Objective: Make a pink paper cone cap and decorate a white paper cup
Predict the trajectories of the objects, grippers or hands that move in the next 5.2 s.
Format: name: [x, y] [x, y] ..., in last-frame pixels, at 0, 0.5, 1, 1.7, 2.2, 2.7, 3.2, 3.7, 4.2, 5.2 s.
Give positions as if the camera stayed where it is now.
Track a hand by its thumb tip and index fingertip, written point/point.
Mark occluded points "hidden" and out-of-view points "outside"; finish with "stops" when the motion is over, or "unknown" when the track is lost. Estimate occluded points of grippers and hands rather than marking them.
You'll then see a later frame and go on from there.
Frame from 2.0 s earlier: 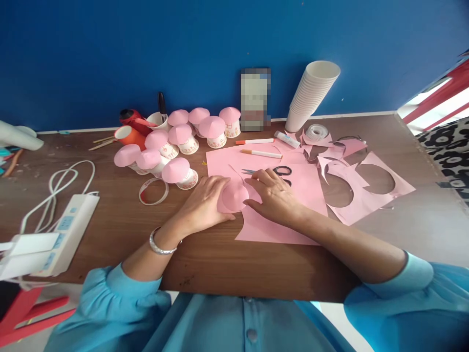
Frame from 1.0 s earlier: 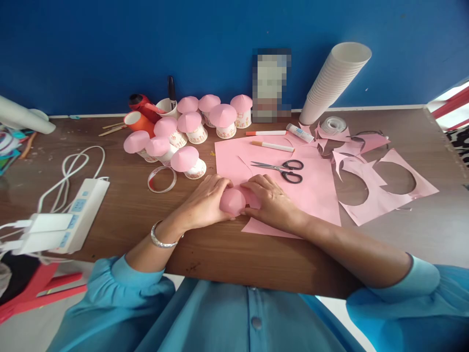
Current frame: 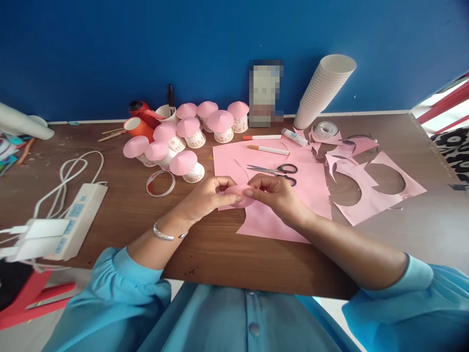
pink paper cone: [237, 195] [244, 189] [244, 188] [240, 190] [241, 184] [218, 181] [213, 178] [229, 172] stops
right hand: [242, 191]/[250, 197] [247, 180]/[254, 193] [246, 184]/[258, 195] [245, 187]/[253, 194] [242, 175]/[243, 175] [223, 174]/[215, 169] [220, 171]/[216, 162] [233, 168]/[233, 163] [229, 169]/[238, 178] [229, 163]/[243, 178]

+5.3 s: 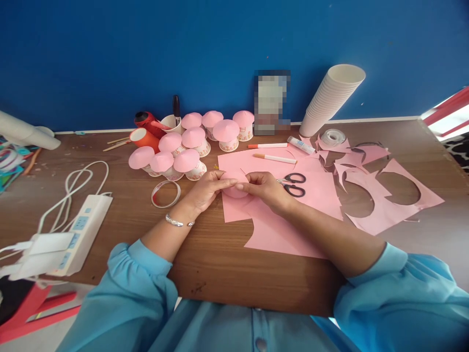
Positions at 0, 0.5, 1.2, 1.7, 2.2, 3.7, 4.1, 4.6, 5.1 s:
pink paper cone: [235, 187] [235, 186] [236, 188] [234, 194] [236, 193] [231, 198] [231, 197] [229, 183] [234, 192]
left hand: [240, 181]/[241, 182] [239, 182]/[240, 182] [241, 187]/[231, 189] [240, 190]/[228, 189] [240, 190]/[233, 188] [236, 193]/[224, 195] [237, 189]/[222, 195] [229, 173]/[227, 179] [238, 192]/[235, 192]
right hand: [234, 184]/[248, 190] [240, 181]/[244, 187] [241, 174]/[252, 187] [238, 178]/[253, 189] [243, 179]/[253, 189] [231, 191]/[244, 197] [232, 195]/[246, 202] [240, 176]/[243, 187] [234, 191]/[244, 199]

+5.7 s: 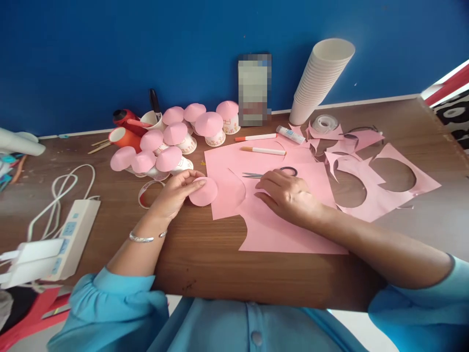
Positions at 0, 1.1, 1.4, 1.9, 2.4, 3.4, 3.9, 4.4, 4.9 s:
left hand: [209, 181]/[205, 177] [203, 187]/[201, 173] [212, 193]/[213, 177] [210, 196]/[218, 189] [247, 199]/[251, 185] [237, 200]/[244, 193] [236, 200]/[244, 195] [210, 198]/[211, 183] [215, 194]/[216, 180]
right hand: [258, 191]/[260, 191] [284, 179]/[279, 183] [286, 177]/[281, 181] [286, 177]/[279, 182] [292, 173]/[281, 173] [282, 197]/[268, 190] [275, 198]/[264, 194] [263, 190]/[253, 190] [263, 190]/[254, 190]

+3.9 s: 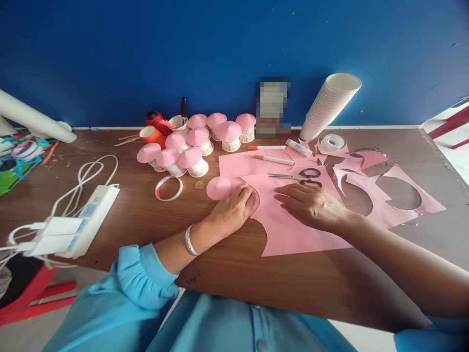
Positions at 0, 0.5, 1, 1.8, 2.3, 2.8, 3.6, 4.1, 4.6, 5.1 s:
white glue stick: [299, 148] [299, 148] [299, 148] [299, 148] [299, 148] [293, 142] [261, 160] [267, 159] [277, 150] hidden
left hand: [246, 201]/[253, 198] [223, 197]/[226, 183] [227, 194]/[229, 181] [207, 198]/[211, 197] [276, 202]/[278, 201] [274, 202]/[278, 199] [260, 159]/[254, 156] [254, 170]/[253, 161] [257, 184]/[257, 184] [252, 183]/[255, 185]
right hand: [283, 203]/[273, 198] [272, 195]/[262, 194] [272, 195]/[263, 194] [269, 194]/[263, 194] [279, 160]/[277, 163] [289, 153]/[286, 149] [266, 168]/[258, 161] [276, 162]/[269, 158] [279, 161]/[277, 159] [276, 146]/[273, 149]

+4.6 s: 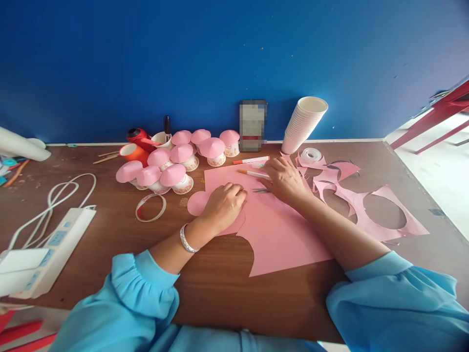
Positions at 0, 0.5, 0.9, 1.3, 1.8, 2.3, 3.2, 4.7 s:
white glue stick: [261, 164] hidden hidden hidden [278, 165] stops
left hand: [243, 198]/[243, 198] [238, 198]/[242, 199] [240, 200]/[243, 200] [239, 198]/[242, 199] [228, 201]/[233, 198] [197, 206]/[202, 196] [216, 214]/[211, 197] [218, 215]/[212, 203]
right hand: [264, 174]/[262, 172] [260, 161]/[258, 163] [253, 166]/[251, 162] [259, 177]/[254, 170] [266, 195]/[257, 196] [263, 197]/[255, 193] [256, 202]/[251, 197] [259, 200]/[251, 198]

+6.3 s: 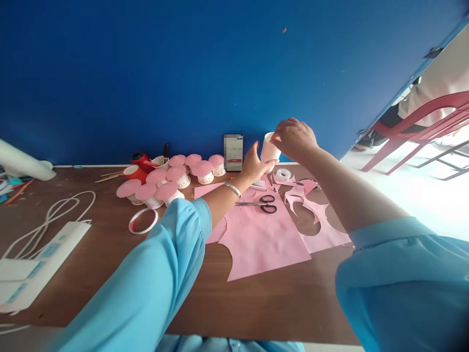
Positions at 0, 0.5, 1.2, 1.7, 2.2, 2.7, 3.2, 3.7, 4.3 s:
white paper cup: [272, 143] [270, 141] [231, 187] [220, 205] [216, 203] [221, 210] [227, 201] [227, 194] [227, 194]
white marker with tan cap: [256, 188] [256, 188] [256, 188] [256, 188] [256, 188] [256, 188] [252, 187] [240, 189] [242, 206]
left hand: [276, 161]/[258, 141] [277, 144]/[273, 136] [233, 202]/[227, 167] [226, 213]/[222, 201] [212, 204]/[219, 198] [218, 209]/[221, 193] [219, 205]/[218, 187] [214, 206]/[209, 185] [217, 211]/[217, 219]
right hand: [271, 139]/[272, 141] [274, 142]/[273, 143] [243, 182]/[242, 188] [239, 206]/[232, 200] [235, 211]/[225, 207] [240, 201]/[234, 203] [258, 187]/[254, 190] [238, 187]/[238, 188] [229, 200]/[229, 205]

